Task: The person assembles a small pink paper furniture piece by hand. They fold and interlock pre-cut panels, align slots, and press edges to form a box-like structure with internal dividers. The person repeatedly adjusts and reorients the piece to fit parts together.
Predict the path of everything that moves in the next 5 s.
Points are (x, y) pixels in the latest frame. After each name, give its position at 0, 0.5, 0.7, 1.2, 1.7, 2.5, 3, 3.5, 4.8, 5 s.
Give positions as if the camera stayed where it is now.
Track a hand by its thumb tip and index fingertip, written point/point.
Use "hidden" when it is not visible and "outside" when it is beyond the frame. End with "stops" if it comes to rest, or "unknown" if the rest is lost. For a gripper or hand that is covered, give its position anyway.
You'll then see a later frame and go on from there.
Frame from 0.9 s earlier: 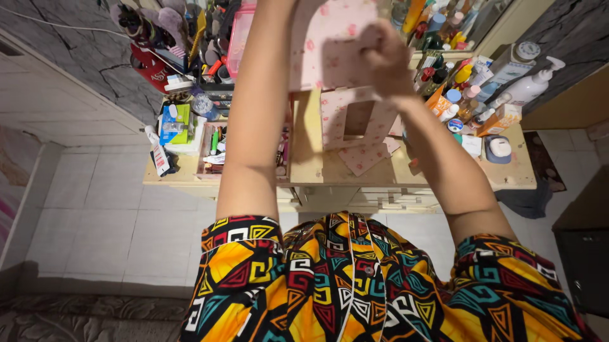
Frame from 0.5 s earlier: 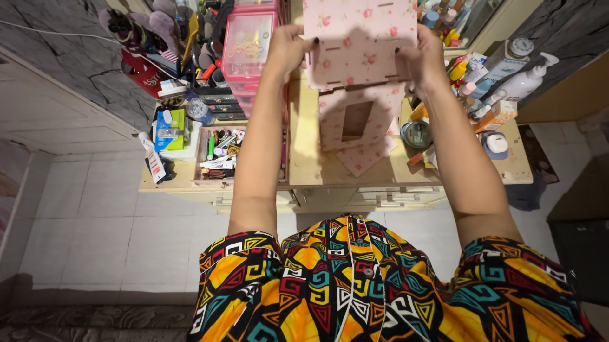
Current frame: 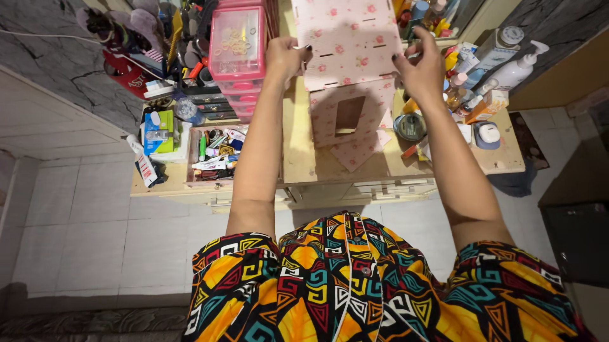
pink floral slotted panel with wavy edge: (348, 36) (349, 39) (349, 39) (360, 38) (370, 40) (379, 43) (375, 46) (374, 50) (392, 50) (383, 53)
pink floral box organizer with window: (350, 106) (350, 106) (350, 106) (350, 106) (360, 102) (367, 104) (364, 109) (363, 112) (369, 102) (362, 106)
left hand: (310, 49)/(309, 49) (311, 54)/(309, 50) (312, 49)/(312, 45) (320, 43)/(320, 34) (328, 41)/(326, 29) (335, 40)/(334, 38) (328, 44)/(328, 43) (320, 56)/(324, 50) (351, 6)/(357, 11) (341, 14)/(345, 19)
right hand: (395, 61)/(413, 32) (397, 67)/(405, 60) (397, 69)/(405, 62) (403, 73)/(417, 49) (411, 75)/(421, 49) (420, 79)/(423, 54) (414, 84)/(415, 71) (415, 89)/(415, 64) (436, 77)/(439, 42) (436, 71)/(434, 36)

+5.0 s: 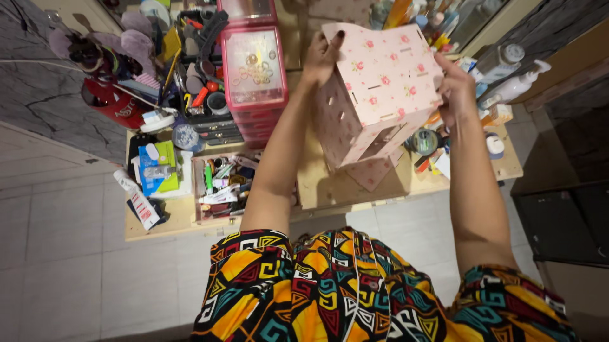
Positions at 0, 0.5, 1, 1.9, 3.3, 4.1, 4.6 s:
pink floral slotted panel with wavy edge: (384, 73) (374, 74) (372, 79) stops
left hand: (341, 36)/(343, 39) (320, 40)/(322, 39) (319, 44)/(306, 22) (329, 64)/(323, 43) (351, 93)/(358, 68) (348, 91)/(344, 54) (340, 95)/(340, 63)
right hand: (440, 90)/(434, 55) (432, 89)/(426, 56) (428, 90)/(420, 62) (426, 90)/(421, 57) (399, 52)/(390, 36) (400, 56)/(400, 33) (401, 58)/(401, 36)

